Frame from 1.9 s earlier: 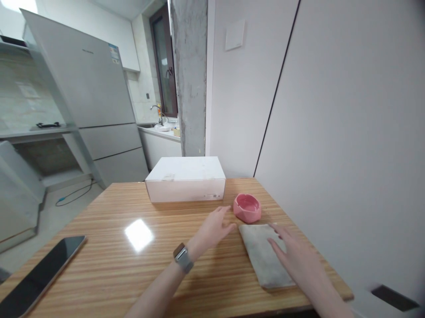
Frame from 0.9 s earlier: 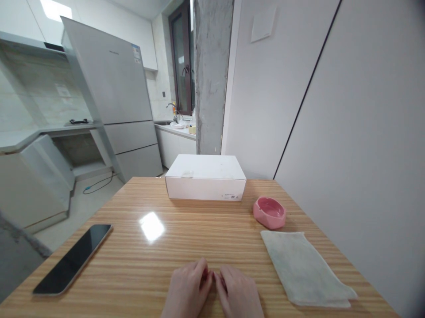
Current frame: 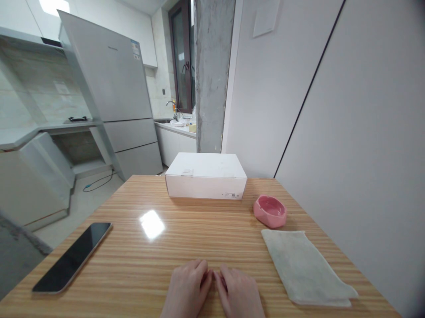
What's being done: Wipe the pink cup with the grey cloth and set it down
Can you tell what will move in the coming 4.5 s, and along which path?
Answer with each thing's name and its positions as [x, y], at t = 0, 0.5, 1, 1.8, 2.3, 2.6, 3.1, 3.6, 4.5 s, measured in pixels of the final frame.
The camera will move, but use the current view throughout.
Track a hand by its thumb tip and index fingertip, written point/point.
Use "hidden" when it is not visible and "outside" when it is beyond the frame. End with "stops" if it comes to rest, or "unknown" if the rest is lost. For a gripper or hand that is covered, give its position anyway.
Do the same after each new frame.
pink cup: [270, 211] [270, 211] [270, 211] [270, 211] [270, 211] [272, 211] [260, 209] [167, 203] [166, 205]
left hand: [205, 271]/[206, 281] [204, 270]/[206, 280] [204, 270]/[206, 280] [205, 270]/[208, 279] [241, 244]/[238, 242] [280, 232]/[259, 192] [270, 227]/[261, 199] [170, 210]/[159, 198] [193, 225]/[193, 219]
right hand: [219, 271]/[220, 283] [218, 271]/[220, 283] [219, 272]/[220, 283] [220, 272]/[219, 283] [220, 272]/[219, 278] [222, 275]/[220, 282] [226, 275]/[222, 288] [222, 274]/[222, 289] [292, 292]/[287, 282]

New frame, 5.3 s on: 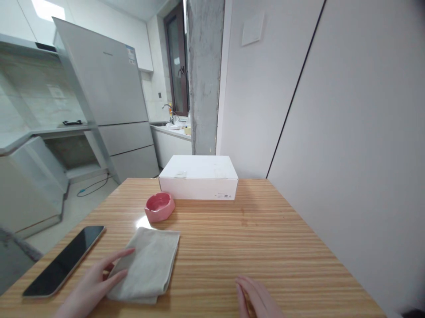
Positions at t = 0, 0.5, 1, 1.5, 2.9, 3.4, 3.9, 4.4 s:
pink cup: [160, 207] [160, 207] [160, 207] [160, 207] [160, 207] [160, 207] [160, 205] [193, 206]
grey cloth: [147, 263] [135, 267] stops
left hand: [129, 267]/[134, 251] [190, 266]/[189, 279] [201, 267]/[201, 279] [201, 267]/[201, 278] [201, 268]/[201, 279] [199, 263]/[197, 277] [164, 211]/[154, 196] [199, 215]/[189, 197]

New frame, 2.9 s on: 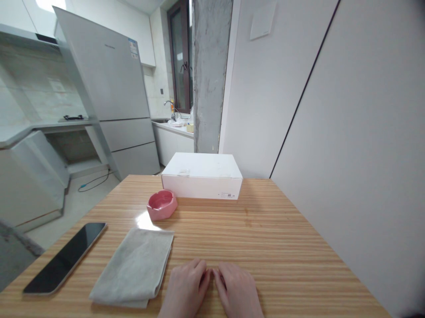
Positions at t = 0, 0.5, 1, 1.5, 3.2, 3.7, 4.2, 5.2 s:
pink cup: [162, 204] [162, 204] [162, 203] [197, 206] [206, 209] [206, 209] [205, 208] hidden
grey cloth: [136, 267] [136, 267] [136, 267] [136, 267] hidden [257, 270] [282, 226] [215, 222]
left hand: [204, 269]/[204, 280] [203, 265]/[200, 278] [167, 210]/[157, 194] [203, 215]/[193, 196] unknown
right hand: [218, 268]/[218, 282] [219, 269]/[219, 282] [220, 267]/[218, 281] [219, 269]/[218, 281] [229, 261]/[214, 265] [259, 256]/[242, 255] [284, 215]/[282, 212] [217, 240]/[207, 218]

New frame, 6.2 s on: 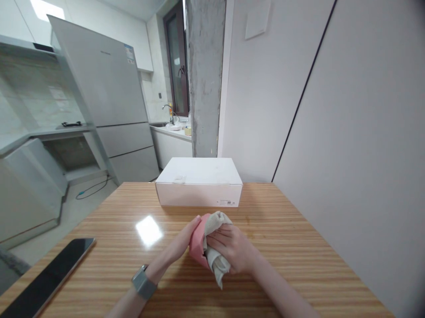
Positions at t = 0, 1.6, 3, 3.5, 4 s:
pink cup: hidden [198, 241] [206, 235] [204, 239] [201, 243]
grey cloth: [216, 246] [213, 250] [223, 246] [223, 246] [217, 256]

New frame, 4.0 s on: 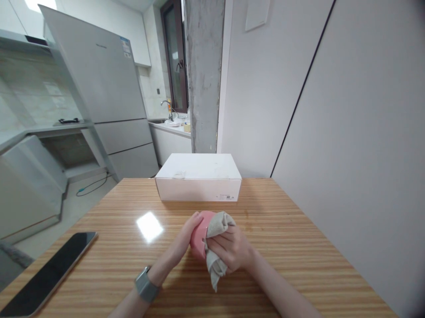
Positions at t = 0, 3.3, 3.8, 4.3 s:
pink cup: [201, 235] [201, 235] [211, 221] [203, 219]
grey cloth: [216, 246] [216, 249] [225, 236] [224, 217]
left hand: [203, 214]/[213, 217] [201, 212]/[211, 220] [208, 222]/[213, 210] [200, 211]/[208, 207]
right hand: [212, 257]/[204, 244] [212, 257]/[206, 251] [219, 248]/[213, 238] [223, 236]/[217, 213]

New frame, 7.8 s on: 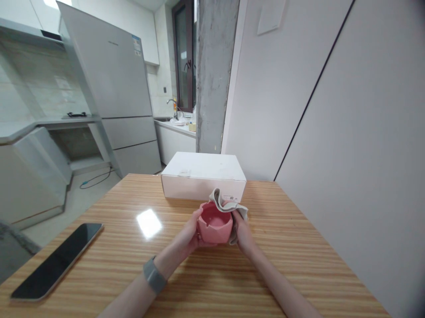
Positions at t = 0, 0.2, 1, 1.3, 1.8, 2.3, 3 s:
grey cloth: [230, 208] [229, 210] [229, 212] [235, 211] [232, 208] [236, 212] [223, 242]
right hand: [232, 207]/[225, 206] [230, 210]/[224, 207] [230, 208]/[223, 206] [235, 208]/[229, 204] [233, 206]/[228, 201] [237, 209]/[231, 204] [221, 211]/[209, 212]

